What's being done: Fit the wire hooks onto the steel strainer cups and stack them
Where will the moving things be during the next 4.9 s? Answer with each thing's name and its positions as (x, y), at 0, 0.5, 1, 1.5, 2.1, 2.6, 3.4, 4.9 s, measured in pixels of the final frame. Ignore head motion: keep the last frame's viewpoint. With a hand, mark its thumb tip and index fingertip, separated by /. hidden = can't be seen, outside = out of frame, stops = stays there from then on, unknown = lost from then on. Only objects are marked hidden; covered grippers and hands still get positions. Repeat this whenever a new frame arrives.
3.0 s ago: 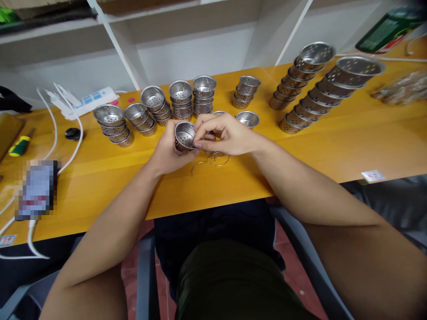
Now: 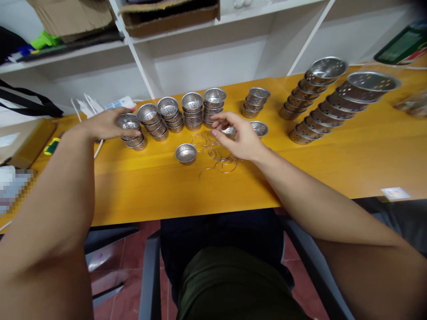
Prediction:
steel strainer cup: (186, 154) (186, 154) (186, 154) (186, 154) (186, 154) (186, 154) (191, 138) (197, 141)
curved wire hook: hidden hidden hidden hidden hidden hidden (217, 141) (207, 133)
right hand: (209, 134)/(207, 121) (209, 134)/(207, 123) (209, 135)/(206, 124) (208, 136)/(206, 126) (207, 137)/(206, 127) (210, 138)/(207, 133) (216, 148)/(219, 145) (203, 136)/(201, 136)

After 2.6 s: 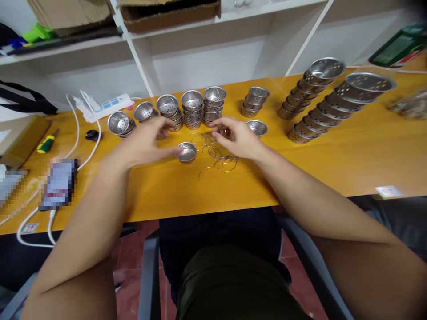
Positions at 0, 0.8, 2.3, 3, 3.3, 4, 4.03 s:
steel strainer cup: (187, 153) (191, 137) (197, 140) stops
curved wire hook: hidden (217, 140) (207, 132) (206, 132) (203, 134) (202, 142) (202, 142)
left hand: (181, 152)/(172, 130) (201, 150)/(188, 124) (213, 158)/(196, 129) (214, 158)/(195, 131) (208, 152)/(196, 131) stops
right hand: (210, 137)/(207, 131) (216, 148)/(219, 144) (204, 135)/(201, 135) (203, 135)/(200, 133) (198, 137)/(201, 137) (197, 152)/(205, 144) (197, 152)/(205, 144)

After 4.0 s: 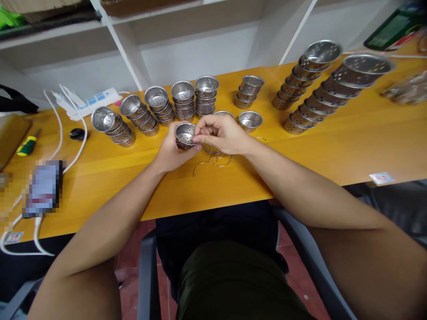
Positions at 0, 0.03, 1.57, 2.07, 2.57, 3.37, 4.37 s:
steel strainer cup: (187, 136) (187, 136) (235, 68) (224, 102) (227, 106) stops
steel strainer cup: (225, 115) (225, 115) (225, 115) (225, 115) (221, 121) (214, 127) (175, 129)
left hand: (202, 150)/(188, 126) (202, 150)/(188, 126) (194, 148)/(185, 121) (193, 148)/(188, 124) (192, 147)/(188, 125) (199, 156)/(192, 123) (191, 141)/(174, 114)
right hand: (188, 147)/(197, 139) (189, 148)/(197, 139) (231, 90)/(232, 62) (227, 113)/(220, 99) (222, 132)/(219, 121) (215, 121)/(211, 122) (215, 140)/(212, 145)

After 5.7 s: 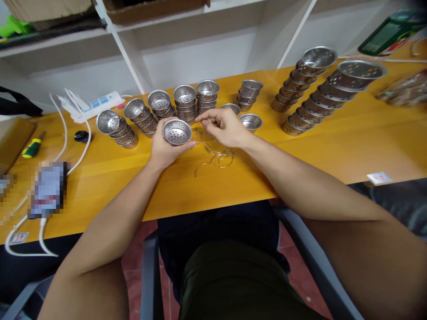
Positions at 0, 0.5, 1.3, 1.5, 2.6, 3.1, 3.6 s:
steel strainer cup: (177, 133) (182, 133) (186, 135) stops
curved wire hook: (195, 122) (198, 120) (197, 126) (197, 126) (193, 128) (197, 140) (197, 138)
left hand: (196, 146)/(177, 120) (195, 148)/(179, 122) (203, 152)/(183, 125) (203, 152)/(182, 125) (207, 151)/(186, 129) (200, 152)/(190, 130) (204, 154)/(189, 129)
right hand: (197, 124)/(193, 123) (194, 123)/(196, 123) (196, 133)/(191, 131) (197, 132)/(191, 130) (190, 132)/(190, 130) (198, 146)/(199, 140) (190, 146)/(198, 139)

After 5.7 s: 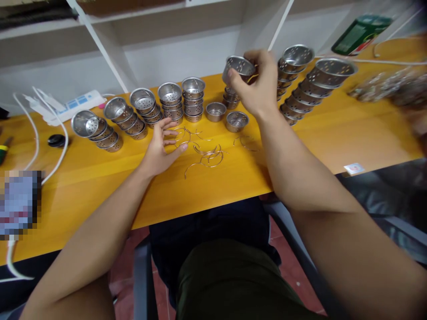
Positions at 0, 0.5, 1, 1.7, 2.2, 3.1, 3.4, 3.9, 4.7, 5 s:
steel strainer cup: (239, 71) (225, 91) (216, 102) stops
steel strainer cup: (237, 86) (237, 86) (237, 86) (237, 85) (200, 78) (195, 105) (216, 129) stops
steel strainer cup: hidden hidden hidden (233, 96) (197, 93) (173, 135) (171, 132) (167, 127) (173, 143) (165, 135)
steel strainer cup: (231, 103) hidden hidden (231, 104) (189, 109) (165, 146) (163, 144) (161, 143) (170, 162) (173, 163)
curved wire hook: hidden hidden hidden hidden hidden hidden hidden hidden (192, 140) (192, 114)
left hand: (187, 149)/(171, 122) (188, 150)/(172, 124) (188, 150)/(174, 124) (188, 150)/(175, 125) (191, 151)/(171, 118) (186, 151)/(174, 123) (183, 147)/(173, 121) (179, 145)/(166, 114) (182, 160)/(176, 134) (182, 149)/(165, 122)

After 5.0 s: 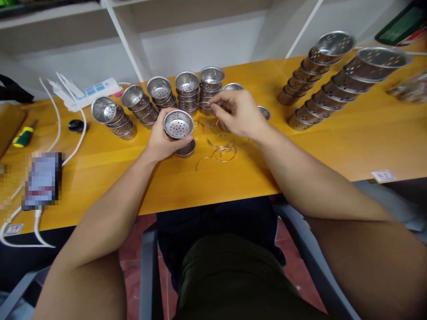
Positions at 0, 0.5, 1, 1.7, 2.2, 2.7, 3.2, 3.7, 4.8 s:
steel strainer cup: (178, 125) (187, 127) (188, 129) (187, 130) (181, 124) (181, 124) (183, 125) (247, 76) (236, 84)
curved wire hook: (207, 105) (195, 115) (194, 119) (195, 132) (192, 126) hidden hidden hidden hidden
left hand: (194, 141)/(179, 112) (202, 147)/(185, 114) (205, 143)/(187, 118) (204, 148)/(190, 118) (200, 140)/(181, 111) (198, 137)/(179, 111) (198, 141)/(181, 111) (196, 137)/(178, 106) (194, 137)/(182, 110)
right hand: (198, 108)/(202, 110) (186, 120)/(189, 121) (186, 119)/(189, 121) (194, 143)/(199, 132) (190, 142)/(189, 127) (188, 140)/(185, 108) (180, 151)/(177, 128) (231, 90)/(244, 60) (218, 106)/(226, 91)

